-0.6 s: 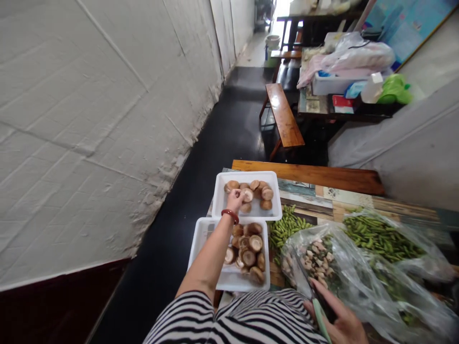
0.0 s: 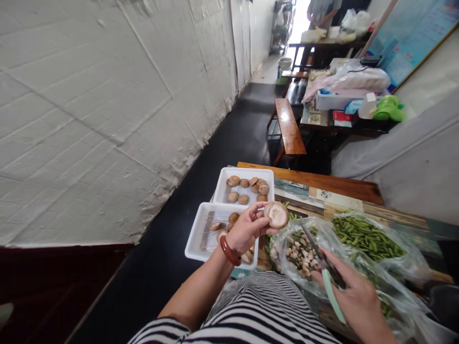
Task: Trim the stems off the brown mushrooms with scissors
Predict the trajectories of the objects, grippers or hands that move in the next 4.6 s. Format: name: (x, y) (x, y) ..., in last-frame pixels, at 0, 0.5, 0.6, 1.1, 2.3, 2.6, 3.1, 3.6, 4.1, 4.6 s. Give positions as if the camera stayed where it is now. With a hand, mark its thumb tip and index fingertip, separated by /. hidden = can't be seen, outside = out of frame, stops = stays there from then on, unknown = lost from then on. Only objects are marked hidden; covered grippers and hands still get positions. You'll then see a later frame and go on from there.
scissors with mint green handles: (321, 259) (349, 282) (355, 283) (368, 289) (389, 295) (388, 297) (378, 295) (366, 302) (330, 292) (301, 278)
brown mushroom: (276, 215) (295, 242) (299, 246) (305, 257) (321, 269) (322, 275) (319, 280) (302, 266) (241, 240) (225, 238)
left hand: (271, 219)/(270, 206) (301, 265)/(295, 234) (308, 272)/(300, 239) (322, 291)/(310, 252) (346, 304)/(329, 262) (351, 316)/(332, 271) (337, 312)/(326, 275) (318, 296)/(307, 259) (244, 246)/(245, 233) (234, 247)/(234, 242)
right hand: (315, 271)/(315, 251) (365, 302)/(351, 271) (376, 306)/(358, 273) (407, 311)/(377, 283) (438, 313)/(399, 287) (438, 309)/(398, 290) (410, 306)/(377, 286) (380, 312)/(367, 296) (341, 305)/(320, 294) (301, 290)/(296, 274)

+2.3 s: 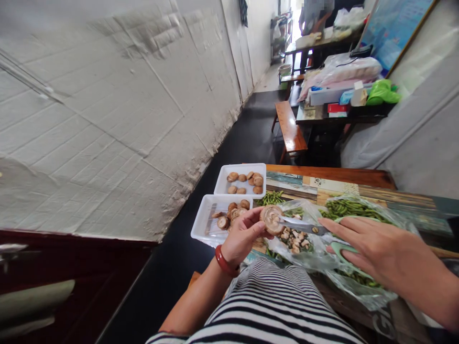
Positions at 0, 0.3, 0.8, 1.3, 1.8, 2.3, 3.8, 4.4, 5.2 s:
scissors with mint green handles: (316, 230) (314, 231) (315, 236) (324, 255) (299, 252) (278, 245) hidden (296, 239) (267, 214)
brown mushroom: (273, 220) (272, 224) (271, 231) (264, 226) (234, 222) (223, 222) hidden hidden hidden
brown mushroom: (232, 189) (232, 189) (232, 189) (232, 189) (232, 189) (232, 189) (241, 184) (254, 221) (264, 245)
left hand: (267, 225)/(271, 209) (268, 230)/(272, 214) (264, 233)/(270, 219) (264, 234)/(264, 215) (235, 225)/(236, 215) (230, 229)/(230, 225) (229, 180)/(241, 173) (235, 219)/(259, 201) (250, 230)/(271, 232)
right hand: (350, 238)/(321, 222) (348, 234)/(319, 224) (338, 240)/(313, 228) (336, 262)/(324, 249) (306, 261)/(290, 254) (276, 253)/(275, 243) unknown

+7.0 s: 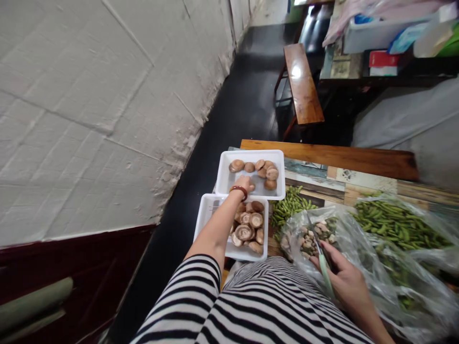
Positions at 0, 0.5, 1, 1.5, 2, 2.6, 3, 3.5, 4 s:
scissors with mint green handles: (318, 247) (318, 248) (334, 263) (375, 301) (348, 284) (332, 254) (331, 249) (334, 250) (362, 278)
brown mushroom: (250, 186) (251, 182) (280, 212) (301, 264) (259, 227) hidden hidden hidden hidden
brown mushroom: (272, 174) (272, 174) (272, 174) (272, 174) (272, 174) (272, 174) (271, 175) (269, 177) (306, 233)
left hand: (255, 186)/(252, 181) (257, 184)/(254, 177) (276, 218)/(283, 195) (296, 281)/(303, 238) (262, 246)/(268, 239) (268, 180)/(265, 176) unknown
right hand: (313, 258)/(316, 244) (313, 258)/(314, 244) (331, 274)/(328, 254) (370, 316)/(361, 280) (348, 303)/(340, 274) (333, 271)/(329, 251) (329, 262)/(329, 244) (334, 263)/(331, 244) (362, 295)/(355, 268)

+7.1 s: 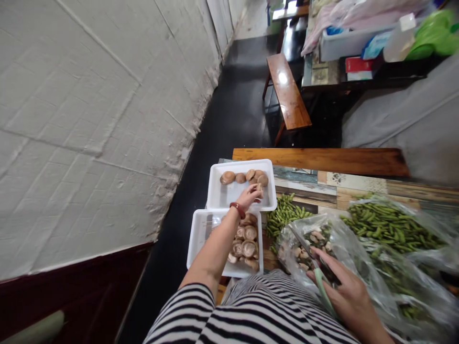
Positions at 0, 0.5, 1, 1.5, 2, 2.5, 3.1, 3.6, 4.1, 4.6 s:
scissors with mint green handles: (313, 259) (332, 282) (366, 321) outside (374, 343) outside outside outside outside outside
brown mushroom: (257, 191) (281, 237) (299, 288) (314, 320) (321, 323) (344, 334) outside outside outside outside
left hand: (265, 191)/(264, 187) (275, 246)/(284, 223) (301, 323)/(295, 265) outside/(309, 293) outside/(318, 299) outside/(344, 306) outside/(359, 321) outside outside/(350, 341) outside
right hand: (312, 271)/(309, 251) (330, 296)/(325, 270) outside/(364, 310) outside/(373, 331) outside/(375, 333) outside/(400, 343) outside/(412, 342) outside outside outside

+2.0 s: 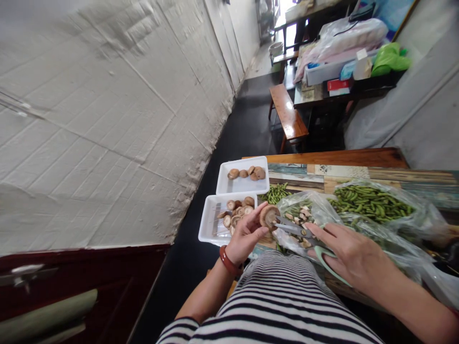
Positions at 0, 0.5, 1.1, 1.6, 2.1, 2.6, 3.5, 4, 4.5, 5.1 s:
scissors with mint green handles: (306, 234) (316, 234) (323, 236) (337, 248) (333, 244) (326, 248) (323, 243) (320, 243) (321, 242) (325, 237)
brown mushroom: (270, 217) (282, 220) (290, 224) (295, 240) (284, 217) (282, 219) (284, 220) (286, 221) (286, 219) (281, 220)
left hand: (270, 230)/(268, 203) (284, 232)/(281, 205) (291, 237)/(288, 210) (298, 266)/(303, 225) (283, 232)/(274, 207) (290, 240)/(278, 205) (294, 239)/(281, 208) (294, 240)/(283, 209) (298, 240)/(281, 205) (289, 238)/(276, 205)
right hand: (320, 246)/(305, 227) (338, 242)/(319, 230) (349, 242)/(329, 231) (373, 251)/(340, 240) (343, 261)/(334, 236) (331, 267)/(328, 238) (327, 262)/(322, 234) (330, 256)/(322, 241) (329, 254)/(321, 238) (334, 255)/(329, 230)

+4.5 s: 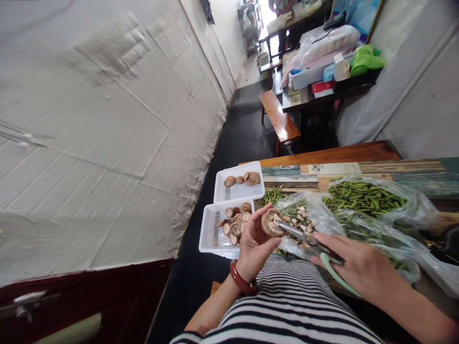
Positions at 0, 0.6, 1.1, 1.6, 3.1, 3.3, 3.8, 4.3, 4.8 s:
scissors with mint green handles: (311, 242) (314, 237) (307, 236) (316, 241) (307, 241) (306, 245) (321, 241) (285, 222) (291, 221)
brown mushroom: (273, 223) (268, 224) (269, 225) (269, 225) (271, 227) (271, 228) (270, 225) (278, 232) (276, 230)
left hand: (284, 242)/(268, 209) (276, 241)/(264, 210) (278, 243)/(265, 210) (276, 243)/(263, 212) (282, 243)/(267, 213) (281, 244)/(267, 213) (281, 242)/(266, 210) (284, 245)/(281, 217) (282, 244)/(277, 215)
right hand: (319, 253)/(311, 238) (324, 255)/(317, 230) (327, 246)/(308, 227) (316, 256)/(312, 237) (320, 256)/(305, 236) (318, 257)/(307, 241) (311, 249)/(308, 234) (289, 232)/(279, 218) (284, 232)/(281, 217)

